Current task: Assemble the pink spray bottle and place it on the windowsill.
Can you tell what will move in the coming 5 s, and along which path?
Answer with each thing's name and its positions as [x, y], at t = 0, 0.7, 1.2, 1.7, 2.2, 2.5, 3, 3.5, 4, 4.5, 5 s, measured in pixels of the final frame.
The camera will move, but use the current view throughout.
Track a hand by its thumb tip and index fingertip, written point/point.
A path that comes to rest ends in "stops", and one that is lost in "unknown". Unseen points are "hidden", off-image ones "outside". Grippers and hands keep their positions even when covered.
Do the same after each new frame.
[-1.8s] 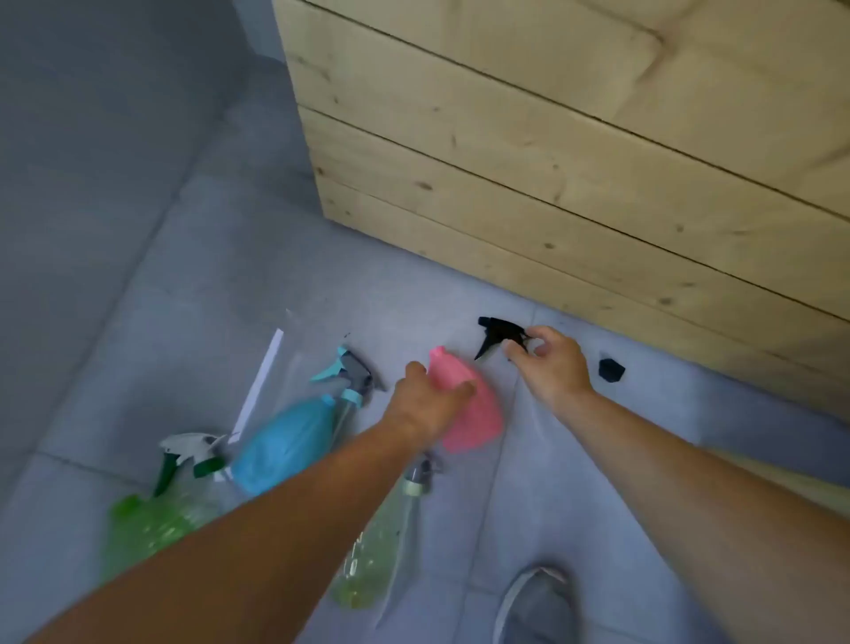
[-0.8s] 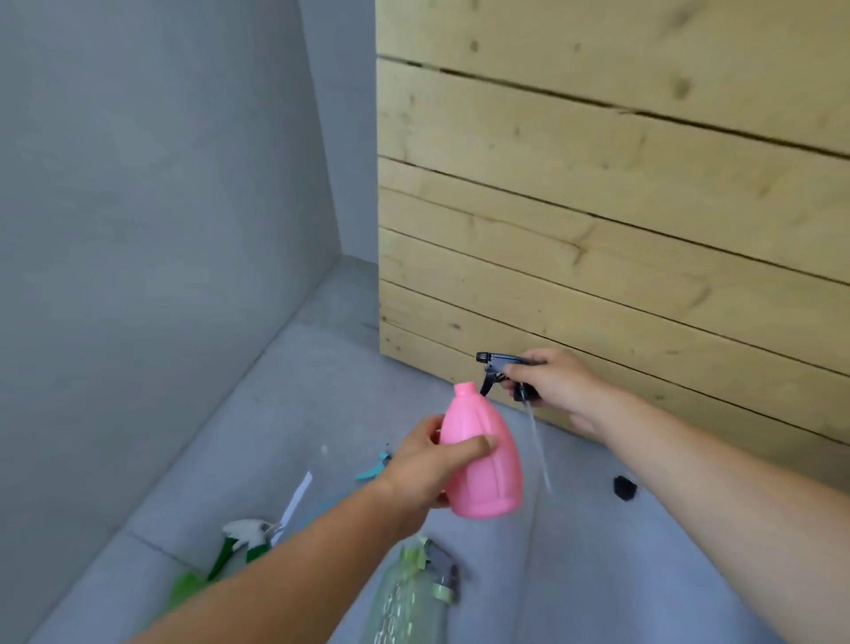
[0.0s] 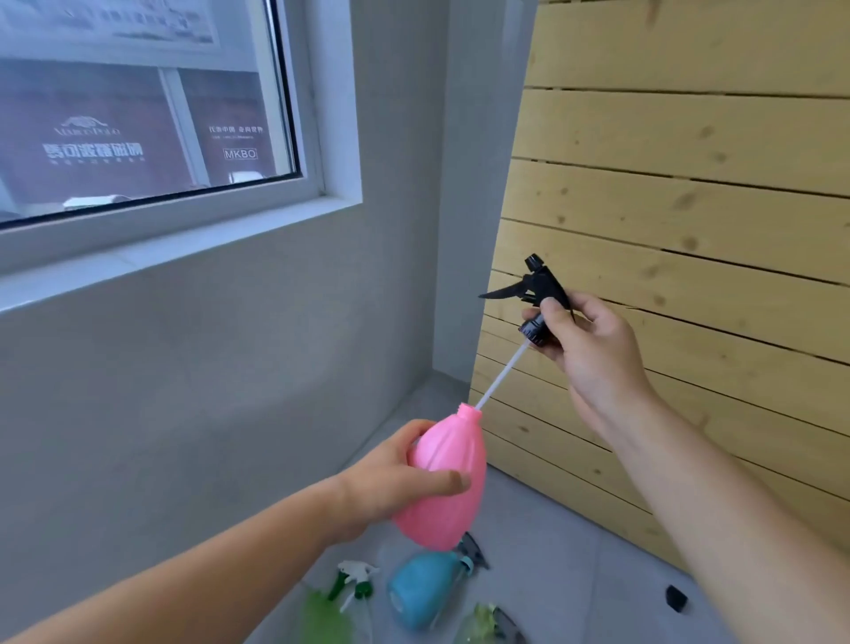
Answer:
pink bottle body: [445, 481] [413, 465] [436, 451] [450, 458] [462, 467] [473, 479] [474, 481] [480, 477] [479, 468] [472, 464] [464, 460]
black spray head: [539, 291] [453, 350] [475, 360] [487, 362] [484, 364] [480, 371] [478, 371] [479, 368] [480, 352] [485, 349] [476, 343]
left hand: [467, 483]/[455, 435] [421, 442]/[442, 442] [466, 469]/[438, 419] [482, 472]/[442, 437] [489, 474]/[471, 456] [473, 477]/[474, 473] [488, 467]/[480, 461] [495, 438]/[492, 453] [483, 433]/[499, 455] [489, 436]/[478, 427] [482, 432]/[470, 422]
right hand: [548, 302]/[540, 298] [457, 376]/[447, 366] [471, 376]/[470, 378] [484, 374]/[482, 385] [483, 374]/[481, 387] [479, 376]/[477, 390] [476, 377]/[479, 391] [480, 373]/[484, 385] [487, 356]/[481, 368] [490, 357]/[481, 362] [485, 351]/[475, 363]

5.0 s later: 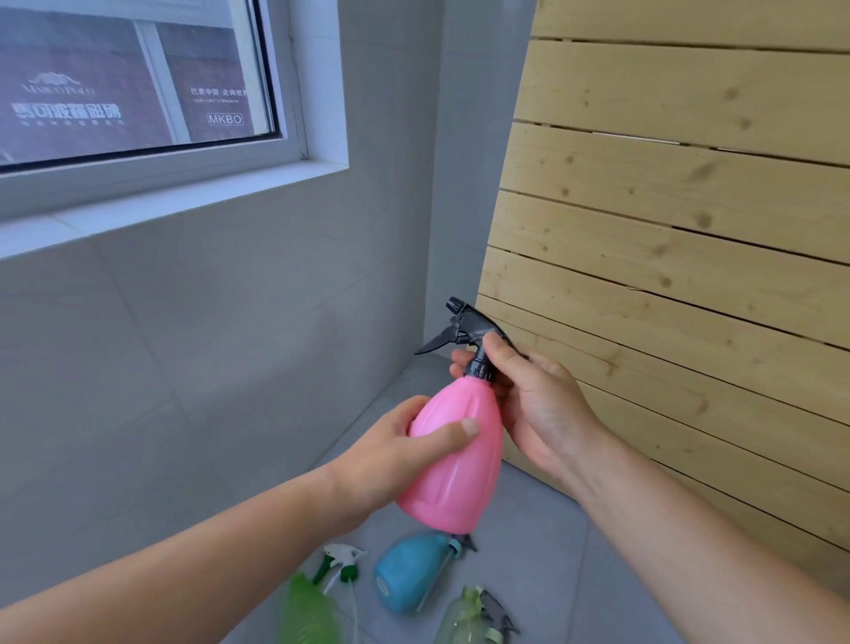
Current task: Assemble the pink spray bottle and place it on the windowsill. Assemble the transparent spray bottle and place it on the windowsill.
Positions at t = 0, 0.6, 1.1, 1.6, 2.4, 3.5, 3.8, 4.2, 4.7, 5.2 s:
pink bottle body: [456, 457] [278, 206] [229, 105] [232, 120] [260, 138] stops
black spray head: [473, 328] [278, 99] [214, 7] [221, 27] [230, 46] stops
transparent bottle body: [460, 620] [460, 620] [460, 620] [460, 620] [460, 620] outside [467, 633] [456, 533] [394, 506] [407, 505]
gray and light-green spray head: [494, 612] hidden hidden hidden hidden [493, 630] [500, 597] [523, 441] [610, 308] [593, 327]
left hand: [477, 426]/[462, 411] [302, 234]/[307, 211] [263, 128]/[238, 113] [264, 133]/[239, 121] [396, 331]/[372, 328] [475, 640]/[438, 634] [486, 626]/[459, 627] [476, 526]/[446, 503] [410, 515]/[394, 461] [422, 511]/[408, 457]
right hand: [481, 335]/[469, 348] [338, 234]/[338, 202] [270, 108]/[265, 92] [269, 124]/[272, 109] [411, 334]/[413, 330] [481, 610]/[495, 615] [488, 575]/[494, 585] [512, 444]/[515, 452] [613, 315]/[593, 321] [593, 335]/[575, 340]

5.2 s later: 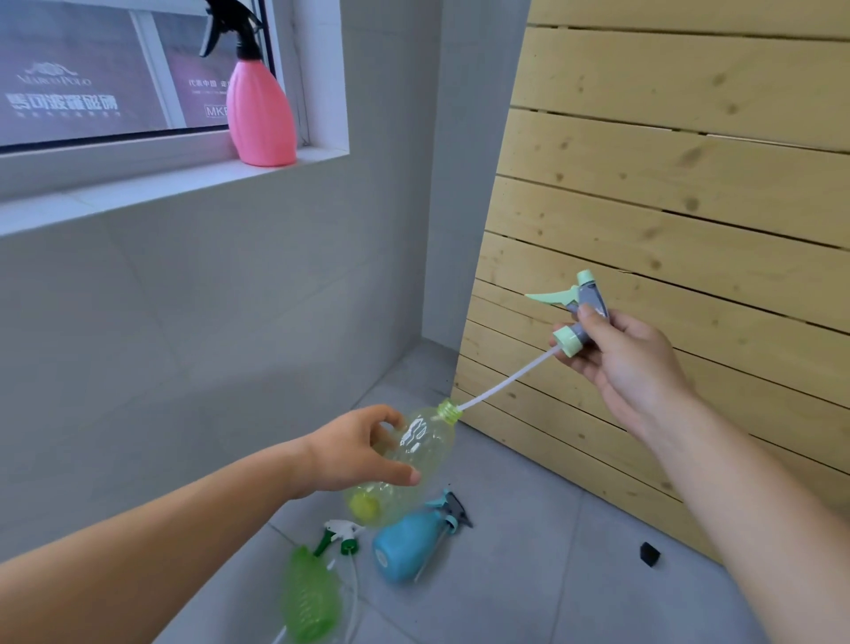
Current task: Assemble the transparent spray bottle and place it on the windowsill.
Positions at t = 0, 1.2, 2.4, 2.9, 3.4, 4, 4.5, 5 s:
transparent bottle body: [406, 465] [436, 424] [459, 416] [454, 416] [457, 429] [449, 435] [416, 389] [279, 222]
gray and light-green spray head: [584, 304] [506, 331] [527, 329] [524, 326] [508, 320] [493, 320] [440, 275] [262, 76]
left hand: [420, 474]/[407, 427] [463, 422]/[441, 392] [488, 425]/[455, 389] [485, 425]/[452, 386] [485, 410]/[466, 404] [477, 408]/[447, 422] [442, 364]/[425, 380] [279, 226]/[281, 216]
right hand: [583, 308]/[566, 314] [487, 355]/[485, 346] [491, 335]/[497, 336] [494, 342]/[497, 335] [495, 348]/[486, 337] [482, 347]/[480, 340] [469, 347]/[462, 350] [305, 234]/[305, 213]

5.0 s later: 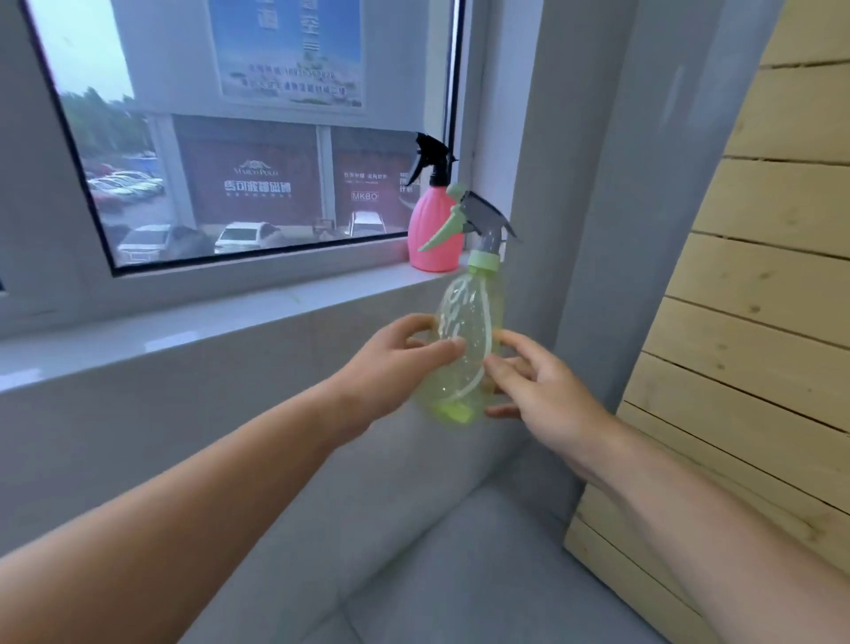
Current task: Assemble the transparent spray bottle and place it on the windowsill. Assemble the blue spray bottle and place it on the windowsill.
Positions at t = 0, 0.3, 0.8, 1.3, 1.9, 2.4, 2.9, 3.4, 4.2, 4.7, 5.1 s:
transparent bottle body: [464, 345] [401, 225] [376, 225] [374, 223] [385, 230] stops
gray and light-green spray head: [478, 218] [401, 99] [364, 125] [362, 124] [381, 142] stops
blue bottle body: outside outside outside outside outside outside outside outside [550, 622] [587, 641] [586, 642]
gray and blue spray head: outside outside outside outside outside outside outside [578, 622] [809, 455] [716, 481] [648, 501]
left hand: [460, 347]/[459, 333] [409, 227]/[388, 211] [385, 225]/[362, 220] [382, 224]/[334, 216] [514, 438]/[484, 438] outside/[498, 635] outside outside/[527, 640] [584, 635]/[533, 557] outside/[568, 571] [614, 641]/[572, 573]
right hand: [482, 356]/[479, 331] [418, 225]/[424, 209] [389, 231]/[402, 208] [394, 250]/[418, 225] [554, 461]/[549, 467] outside outside [575, 613]/[580, 624] [819, 462]/[801, 454] [727, 487]/[712, 485] [644, 526]/[630, 499]

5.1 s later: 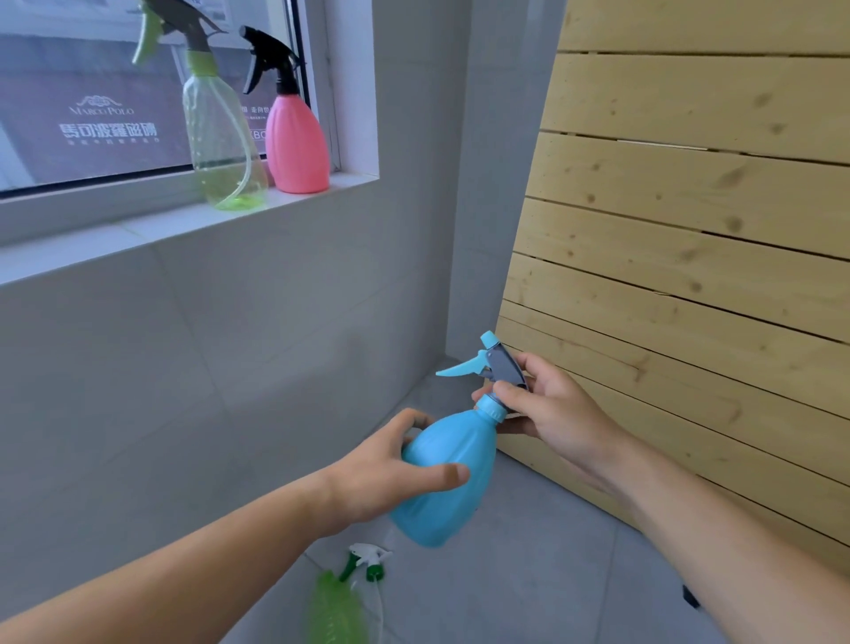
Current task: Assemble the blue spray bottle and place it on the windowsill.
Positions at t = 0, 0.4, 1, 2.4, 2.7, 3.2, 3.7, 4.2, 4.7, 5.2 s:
blue bottle body: [446, 477] [439, 476] [454, 471] [480, 490] [461, 489] [462, 482] [474, 474] [468, 463] [361, 327] [168, 169]
gray and blue spray head: [498, 365] [492, 372] [494, 371] [483, 376] [479, 373] [473, 359] [482, 349] [485, 343] [307, 192] outside
left hand: [467, 470]/[444, 436] [463, 473]/[440, 438] [473, 486]/[462, 456] [491, 463]/[471, 463] [504, 481]/[475, 456] [479, 447]/[480, 450] [478, 435]/[494, 447] [484, 431]/[478, 424] [336, 300]/[343, 303] [134, 152]/[114, 137]
right hand: [494, 384]/[485, 367] [479, 407]/[474, 380] [482, 390]/[475, 390] [480, 389]/[471, 396] [479, 391]/[467, 402] [483, 379]/[466, 385] [493, 370]/[472, 373] [496, 366]/[476, 372] [362, 325]/[369, 278] [167, 169]/[163, 109]

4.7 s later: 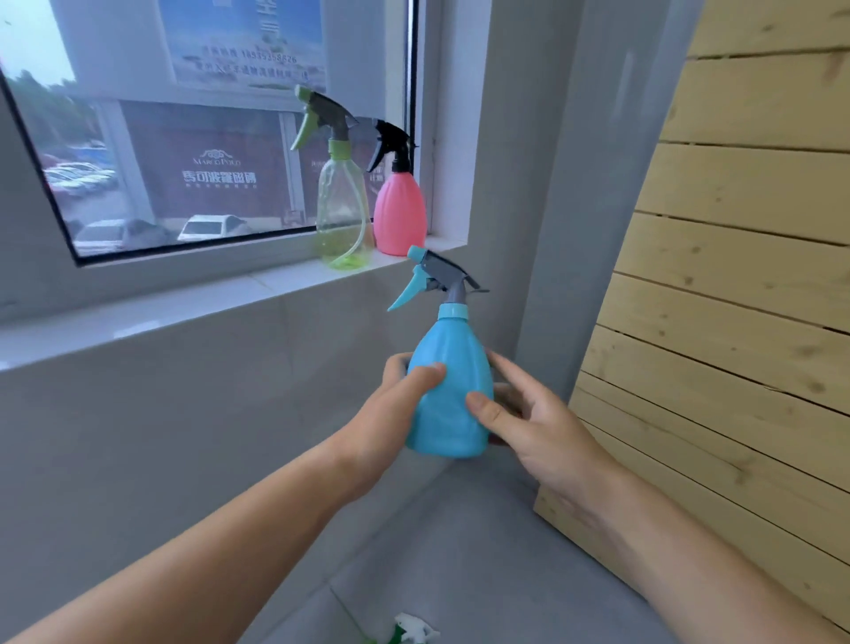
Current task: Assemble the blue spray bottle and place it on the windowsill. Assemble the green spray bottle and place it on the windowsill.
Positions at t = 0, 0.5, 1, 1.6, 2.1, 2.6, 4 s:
blue bottle body: [449, 389] [297, 231] [281, 237] [277, 237] [263, 244] stops
gray and blue spray head: [441, 275] [262, 111] [244, 130] stops
green ribbed bottle body: outside outside outside outside outside outside [430, 593]
white and green spray head: [413, 629] [413, 629] [413, 629] [413, 629] [413, 629] [413, 629] [492, 502]
left hand: [442, 368]/[440, 366] [285, 223]/[266, 207] [267, 228]/[250, 216] [263, 227]/[220, 212] [281, 249]/[250, 253] [383, 582]/[364, 574] [457, 609]/[437, 566]
right hand: [464, 395]/[470, 347] [304, 235]/[308, 186] [283, 235]/[290, 193] [285, 238]/[306, 198] [355, 312]/[355, 306] [432, 556]/[433, 559] [489, 497]/[492, 507]

